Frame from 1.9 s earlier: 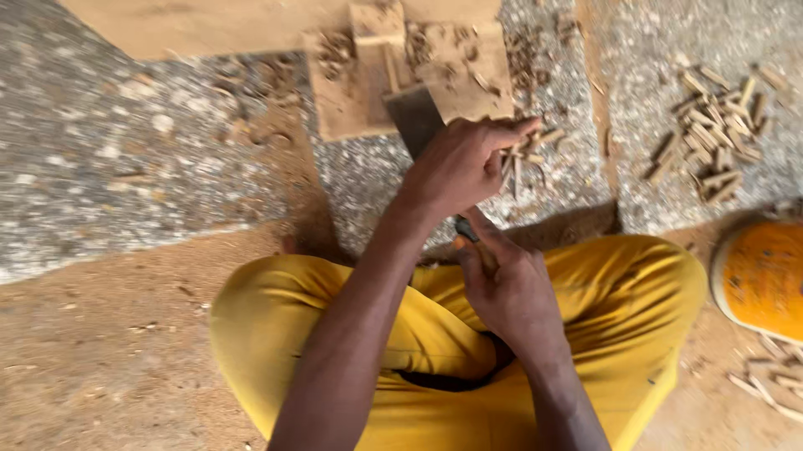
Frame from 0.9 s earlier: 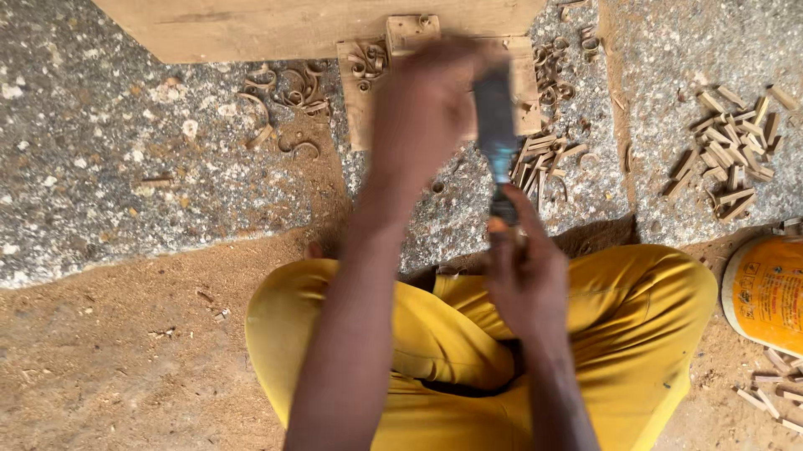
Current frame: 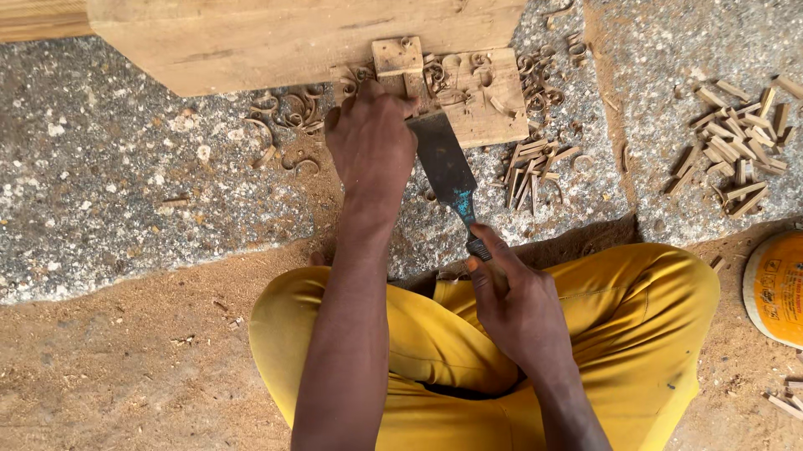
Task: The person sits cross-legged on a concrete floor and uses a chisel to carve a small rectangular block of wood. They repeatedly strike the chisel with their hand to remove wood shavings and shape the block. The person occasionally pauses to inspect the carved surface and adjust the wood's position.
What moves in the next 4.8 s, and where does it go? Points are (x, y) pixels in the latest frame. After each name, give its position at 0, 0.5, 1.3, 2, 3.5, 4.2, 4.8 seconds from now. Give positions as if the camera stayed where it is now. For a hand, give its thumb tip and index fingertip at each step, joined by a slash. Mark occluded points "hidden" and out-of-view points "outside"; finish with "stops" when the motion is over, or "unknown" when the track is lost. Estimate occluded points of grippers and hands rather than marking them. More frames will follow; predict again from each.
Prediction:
wide chisel with wooden handle: (462, 203) (442, 208) (422, 159) (470, 212) (433, 167) (495, 224) (478, 230)
small wooden peg: (394, 95) (394, 95) (403, 90) (410, 85) (401, 73) hidden hidden
left hand: (390, 120)/(407, 108) (436, 168)/(437, 146) (411, 141)/(426, 105) (399, 124)/(415, 104) (404, 132)/(419, 113) (412, 128)/(427, 86) (414, 105)/(416, 101)
right hand: (472, 267)/(476, 223) (453, 257)/(458, 217) (436, 228)/(442, 180) (474, 273)/(485, 238) (439, 223)/(442, 183) (494, 286)/(497, 251) (482, 287)/(494, 253)

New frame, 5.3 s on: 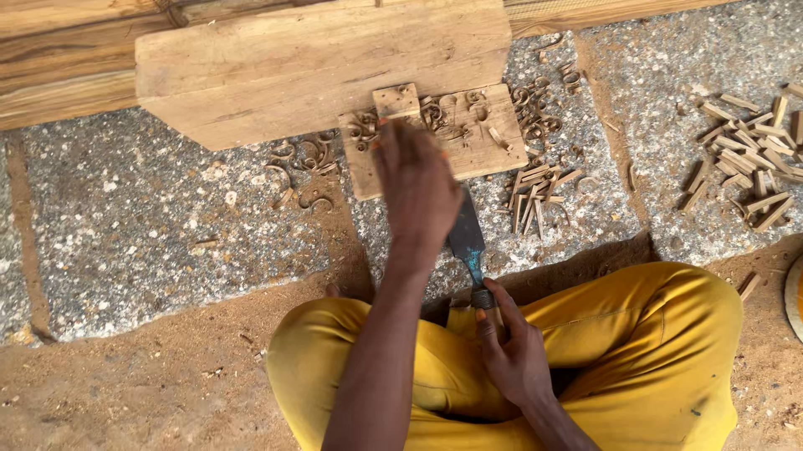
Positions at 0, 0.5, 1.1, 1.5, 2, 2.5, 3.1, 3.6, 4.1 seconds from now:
wide chisel with wooden handle: (472, 259) (460, 265) (491, 234) (448, 181) (435, 173) (513, 156) (499, 190) (500, 194) (500, 197)
small wooden peg: hidden hidden (379, 103) (363, 107) (373, 111) (370, 111) (357, 103) (355, 100) (318, 108)
left hand: (446, 167)/(428, 135) (443, 136)/(438, 118) (389, 123)/(383, 112) (372, 130)/(365, 116) (377, 125)/(374, 118) (376, 129)/(373, 121) (361, 114)/(365, 115) (362, 112)/(364, 108) (342, 120)/(334, 115)
right hand: (481, 315)/(489, 281) (474, 320)/(480, 285) (496, 299)/(514, 265) (457, 245)/(481, 210) (443, 234)/(460, 202) (512, 211)/(523, 180) (502, 246)/(521, 222) (501, 251)/(519, 223) (496, 255)/(518, 225)

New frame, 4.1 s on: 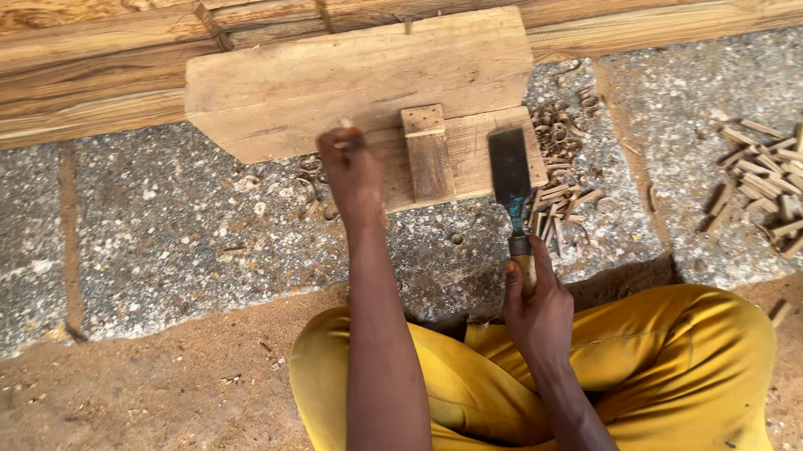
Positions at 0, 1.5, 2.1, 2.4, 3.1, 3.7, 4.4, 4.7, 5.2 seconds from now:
wide chisel with wooden handle: (516, 210) (509, 203) (508, 204) (506, 203) (508, 207) (491, 194) (523, 198) (524, 197) (526, 227)
small wooden peg: (346, 125) (429, 149) (467, 160) (464, 157) (441, 158) (444, 173) stops
left hand: (367, 136)/(360, 132) (435, 175)/(414, 145) (467, 177)/(463, 168) (460, 174)/(458, 163) (443, 187)/(430, 159) (427, 193)/(435, 165) (440, 195)/(442, 164) (433, 197)/(442, 162) (432, 146)/(441, 162)
right hand: (512, 266)/(534, 239) (507, 258)/(529, 232) (504, 259)/(527, 231) (503, 260)/(526, 231) (507, 265)/(529, 237) (505, 250)/(519, 227) (526, 251)/(539, 232) (530, 251)/(542, 232) (537, 289)/(545, 267)

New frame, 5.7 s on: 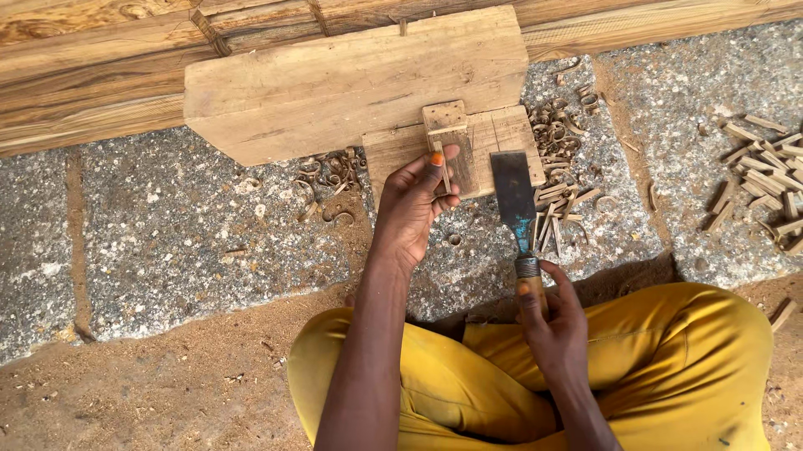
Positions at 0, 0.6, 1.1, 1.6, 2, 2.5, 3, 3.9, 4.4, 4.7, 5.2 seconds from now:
wide chisel with wooden handle: (521, 232) (781, 264) (746, 252) (689, 246) (665, 242) (672, 243) (540, 295) (527, 289) (507, 263) (505, 254) (506, 239)
small wooden peg: (442, 169) (457, 178) (464, 186) (481, 194) (526, 215) hidden hidden hidden hidden hidden hidden
small wooden peg: hidden hidden hidden hidden hidden hidden hidden hidden (592, 239) (549, 281) (553, 282)
left hand: (441, 161)/(455, 153) (454, 165)/(454, 164) (465, 183)/(470, 164) (482, 192)/(484, 178) (519, 212)/(514, 201) (503, 205)/(505, 199) (574, 300)/(588, 306) (558, 295)/(552, 305) (533, 275)/(499, 215) (542, 276)/(554, 244) (558, 292)/(553, 272)
right hand: (523, 292)/(538, 265) (690, 299)/(711, 297) (670, 296)/(682, 307) (641, 293)/(664, 311) (628, 290)/(655, 306) (631, 294)/(648, 303) (545, 361)/(547, 342) (721, 158)/(708, 152) (604, 242)/(596, 245) (561, 279)/(550, 259) (543, 323)/(523, 316)

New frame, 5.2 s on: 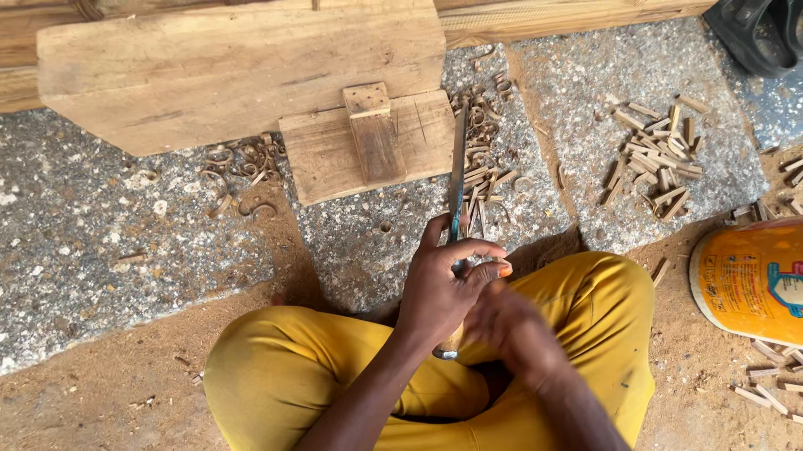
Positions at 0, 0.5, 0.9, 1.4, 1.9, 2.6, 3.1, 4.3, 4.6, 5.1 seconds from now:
wide chisel with wooden handle: (454, 225) (478, 233) (518, 238) (503, 239) (501, 241) (487, 238) (483, 241) (461, 241) (461, 242) (427, 233)
small wooden peg: (502, 263) (511, 275) (460, 236) (447, 215) (390, 158) (370, 129) stops
left hand: (506, 273)/(501, 253) (501, 270)/(494, 257) (447, 223)/(453, 210) (449, 222)/(437, 185) (379, 168)/(376, 141) (366, 160)/(371, 141) (360, 166)/(369, 138) (360, 159)/(371, 138) (360, 163)/(370, 141) (361, 175)/(366, 146)
right hand: (488, 302)/(468, 298) (498, 276)/(459, 292) (536, 276)/(491, 285) (524, 277)/(483, 287) (524, 276)/(486, 288) (510, 275)/(477, 289) (509, 280)/(477, 301) (491, 288)/(467, 313) (480, 294)/(463, 281) (445, 298)/(460, 261)

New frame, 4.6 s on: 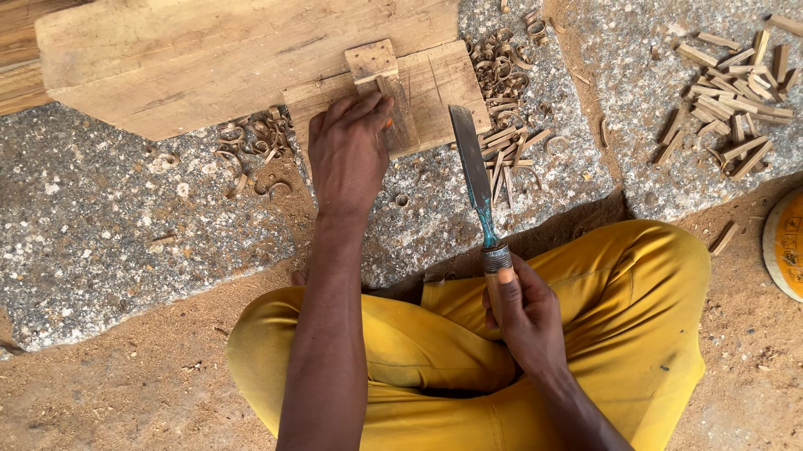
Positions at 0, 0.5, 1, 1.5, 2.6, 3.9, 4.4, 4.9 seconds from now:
wide chisel with wooden handle: (486, 217) (447, 207) (424, 211) (421, 209) (418, 208) (396, 164) (416, 167) (462, 184)
left hand: (376, 130)/(386, 104) (378, 144)/(382, 111) (374, 143)/(376, 106) (369, 137)/(375, 107) (370, 136)/(376, 108) (387, 150)/(390, 113) (355, 135)/(363, 105) (377, 128)/(383, 99)
right hand: (504, 275)/(488, 258) (465, 278)/(484, 239) (433, 273)/(443, 224) (429, 274)/(438, 227) (426, 274)/(434, 226) (396, 226)/(404, 176) (421, 232)/(426, 189) (466, 248)/(476, 208)

